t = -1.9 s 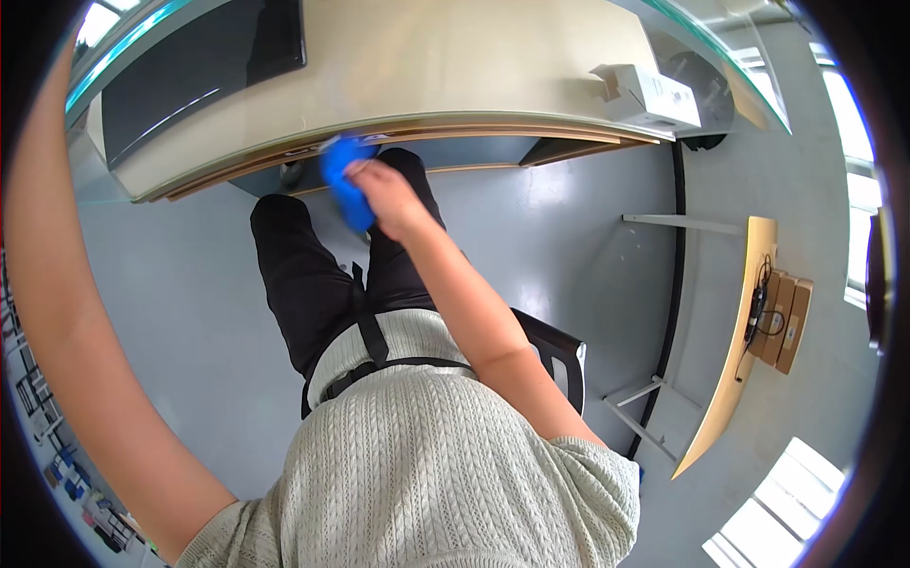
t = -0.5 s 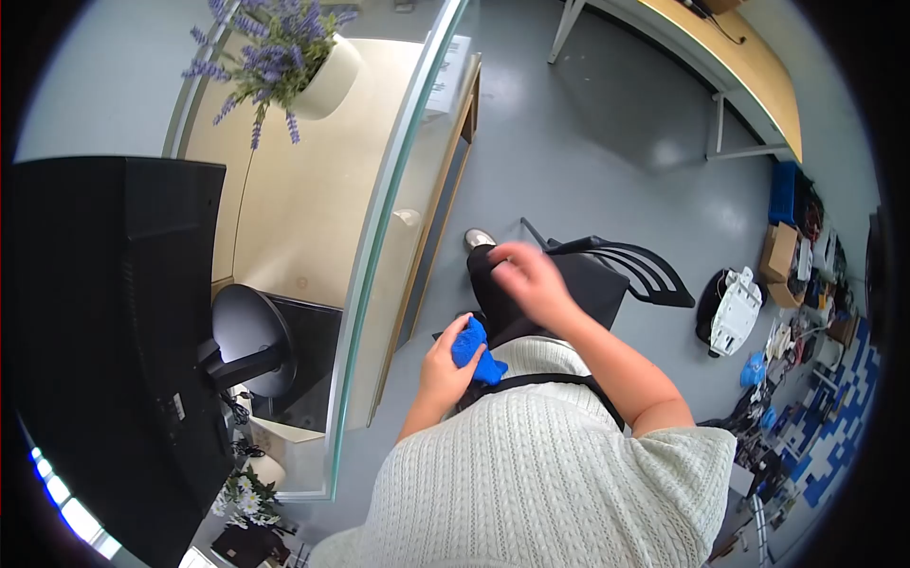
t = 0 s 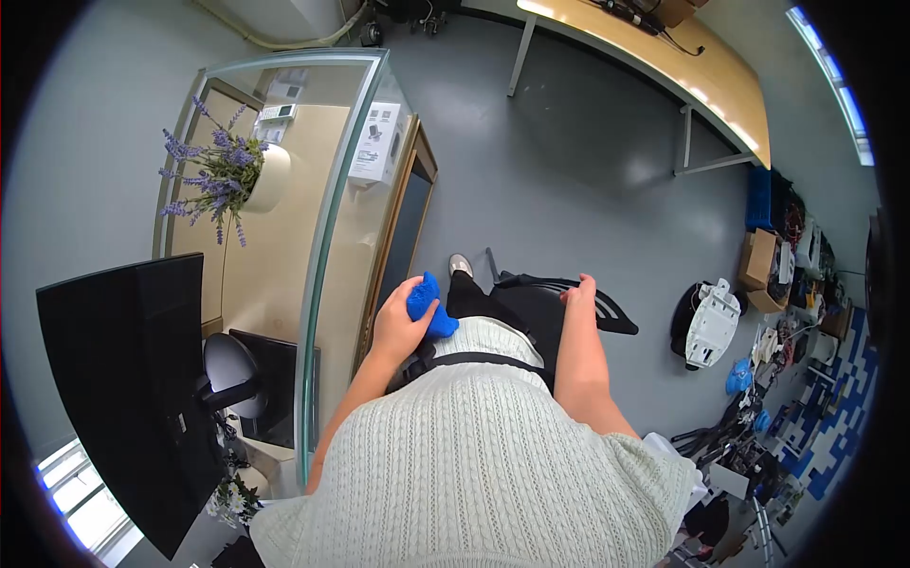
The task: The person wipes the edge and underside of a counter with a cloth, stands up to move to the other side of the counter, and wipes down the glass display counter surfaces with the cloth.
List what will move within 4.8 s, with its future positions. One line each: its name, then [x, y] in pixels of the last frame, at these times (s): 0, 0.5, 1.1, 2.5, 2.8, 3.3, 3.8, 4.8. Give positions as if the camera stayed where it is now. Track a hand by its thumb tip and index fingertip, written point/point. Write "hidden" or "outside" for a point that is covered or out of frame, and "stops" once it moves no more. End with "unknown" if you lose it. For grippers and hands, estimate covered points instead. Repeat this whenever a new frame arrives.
blue cleaning cloth: [428, 304] [497, 220] [537, 92] [421, 145] [396, 100] [411, 99] [355, 60] [347, 111]
black chair: [547, 308] [568, 299] [649, 161] [628, 110] stops
left hand: [434, 302]/[418, 279] [504, 224]/[497, 201] [546, 87]/[534, 84] [412, 141]/[394, 152] [388, 93]/[375, 105] [399, 102]/[393, 110] [370, 41]/[357, 41] [339, 83]/[328, 92]
right hand: [581, 270]/[576, 282] [630, 274]/[619, 282] [652, 144]/[657, 144] [645, 111]/[641, 100] [585, 94]/[574, 86] [477, 34]/[461, 33] [358, 7]/[347, 13] [306, 82]/[310, 92]

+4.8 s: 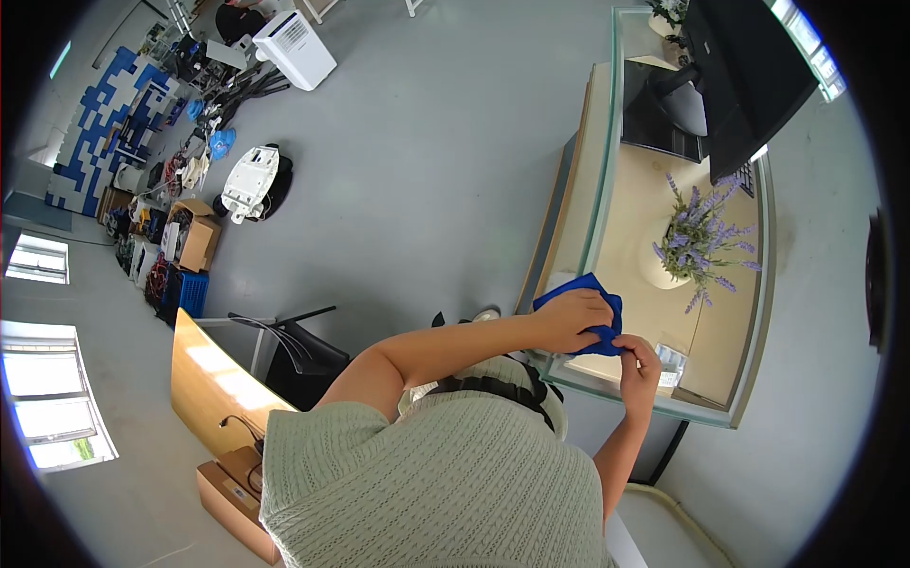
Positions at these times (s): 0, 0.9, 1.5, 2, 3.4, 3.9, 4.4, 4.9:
blue cleaning cloth: [587, 312] [684, 407] [613, 388] [557, 372] [582, 329] [577, 345] [609, 242] [607, 229]
left hand: [595, 343]/[605, 331] [682, 431]/[702, 428] [605, 412]/[636, 407] [556, 398]/[580, 390] [568, 350]/[585, 338] [563, 369]/[583, 352] [595, 258]/[604, 236] [602, 252]/[606, 229]
right hand: [628, 356]/[623, 342] [720, 397]/[719, 388] [715, 374]/[713, 364] [693, 364]/[691, 354] stops

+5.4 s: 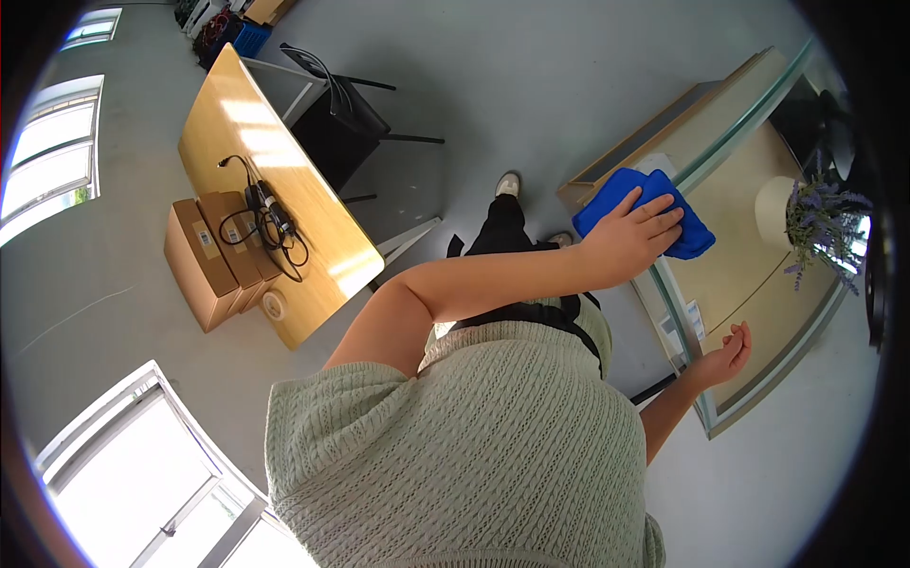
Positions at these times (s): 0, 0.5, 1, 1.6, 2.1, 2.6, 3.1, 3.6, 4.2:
blue cleaning cloth: [644, 213] [699, 305] [735, 396] [705, 348] [587, 158] [661, 203] [626, 182] [596, 189] [624, 175]
left hand: [650, 249]/[675, 229] [685, 337]/[713, 336] [716, 426]/[732, 424] [682, 376]/[687, 389] [569, 170]/[587, 165] [635, 218]/[655, 210] [615, 196]/[624, 182] [600, 191]/[596, 186] [625, 178]/[625, 171]
right hand: [742, 336]/[743, 323] [728, 396]/[733, 390] [676, 442]/[681, 440] [735, 409]/[737, 404] [721, 311]/[721, 301] [724, 175]/[715, 162] [631, 20]/[629, 16] [672, 25]/[668, 20] [679, 34]/[675, 27]

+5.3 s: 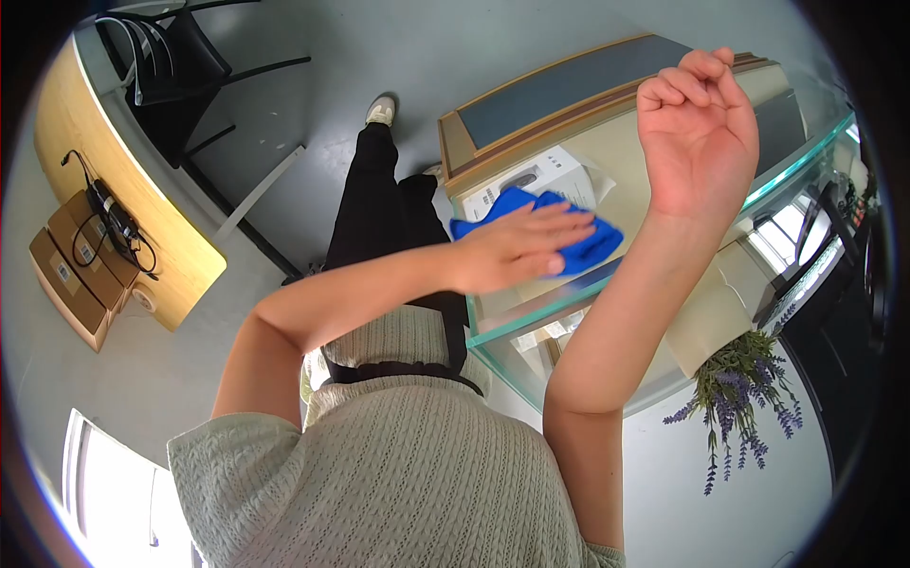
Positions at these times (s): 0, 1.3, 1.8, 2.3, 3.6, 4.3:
blue cleaning cloth: [547, 231] [532, 246] [569, 206] [566, 220] [565, 185] [578, 173]
left hand: [561, 266]/[583, 232] [536, 276]/[533, 244] [581, 237]/[565, 204] [580, 247]/[564, 216] [590, 182]/[575, 174] [589, 181]/[573, 167]
right hand: [719, 74]/[722, 56] [732, 72]/[730, 55] [734, 71]/[732, 59] [724, 59]/[722, 49] [814, 84]/[810, 74] [809, 85]/[803, 72]

